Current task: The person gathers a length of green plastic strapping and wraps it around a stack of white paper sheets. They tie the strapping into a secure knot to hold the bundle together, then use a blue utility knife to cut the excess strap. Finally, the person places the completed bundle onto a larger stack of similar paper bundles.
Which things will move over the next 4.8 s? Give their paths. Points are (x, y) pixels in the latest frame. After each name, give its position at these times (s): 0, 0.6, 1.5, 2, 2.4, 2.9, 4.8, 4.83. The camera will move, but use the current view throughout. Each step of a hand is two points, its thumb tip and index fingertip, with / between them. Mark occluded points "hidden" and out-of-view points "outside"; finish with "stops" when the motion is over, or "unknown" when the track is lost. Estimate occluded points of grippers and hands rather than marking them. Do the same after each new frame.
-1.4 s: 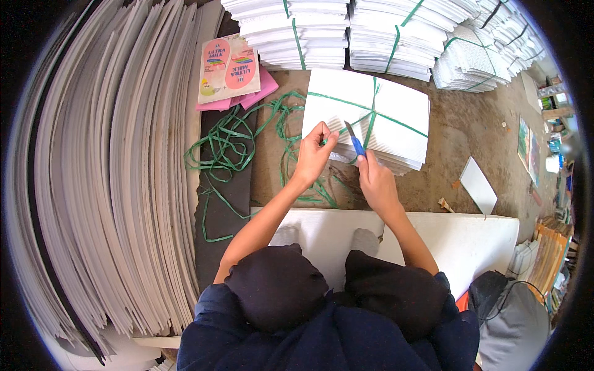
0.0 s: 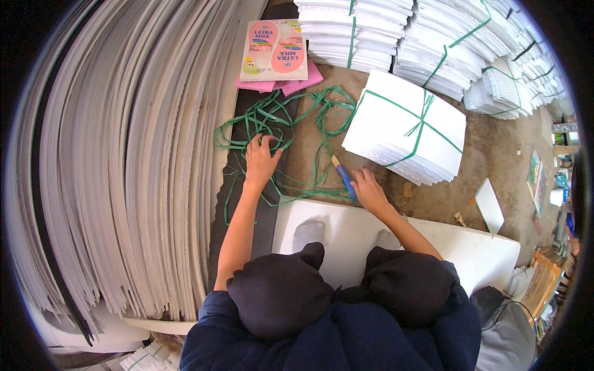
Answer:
white paper bundle tied with green strap: (407, 126) (409, 125) (561, 150) hidden (542, 79) (527, 64) (527, 73) (527, 73)
left hand: (278, 149)/(271, 139) (393, 111)/(393, 101) unknown
right hand: (353, 180)/(354, 171) (421, 134)/(432, 115) unknown

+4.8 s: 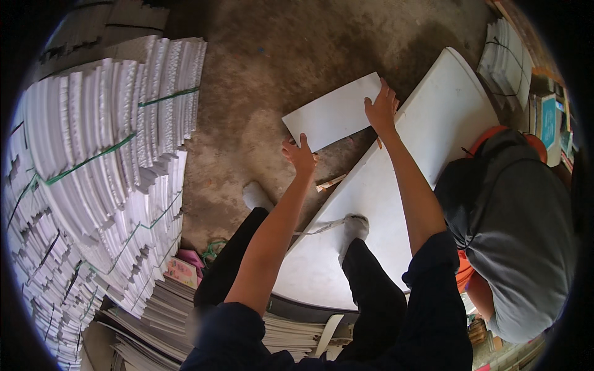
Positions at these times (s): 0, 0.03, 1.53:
left hand: (304, 135)/(287, 135) (302, 134)/(285, 133) outside
right hand: (367, 100)/(384, 80) (367, 98)/(384, 78) outside

